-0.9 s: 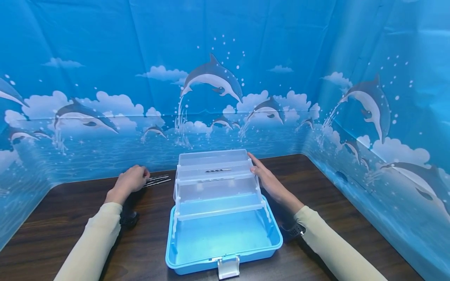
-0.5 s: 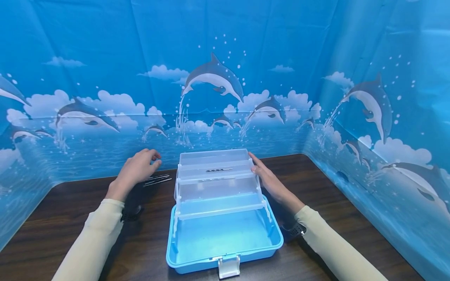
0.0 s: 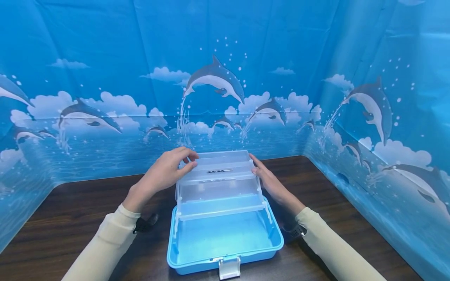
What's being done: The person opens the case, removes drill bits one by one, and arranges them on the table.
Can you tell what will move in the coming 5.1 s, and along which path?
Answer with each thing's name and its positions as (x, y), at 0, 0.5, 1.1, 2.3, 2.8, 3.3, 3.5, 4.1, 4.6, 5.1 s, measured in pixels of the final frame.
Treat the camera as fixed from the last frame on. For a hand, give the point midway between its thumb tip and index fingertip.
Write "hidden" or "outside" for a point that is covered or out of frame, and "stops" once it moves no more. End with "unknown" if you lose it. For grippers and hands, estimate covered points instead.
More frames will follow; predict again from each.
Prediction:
dark metal twist drill bit: (214, 180) (216, 179) (219, 177) (190, 150) (161, 150) (155, 172) stops
left hand: (192, 162) (201, 177) (201, 177) (172, 149) (143, 151) (138, 171) (138, 175) (140, 177) (143, 163) (174, 151)

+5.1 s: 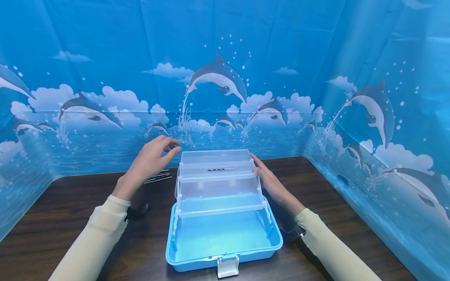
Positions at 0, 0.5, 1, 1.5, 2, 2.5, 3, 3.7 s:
black and silver twist drill bit: (220, 169) (220, 169) (220, 170) (219, 170) (219, 173) (217, 171) (162, 148) (157, 172)
left hand: (175, 148) (207, 170) (208, 172) (205, 173) (204, 173) (200, 170) (147, 151) (141, 172)

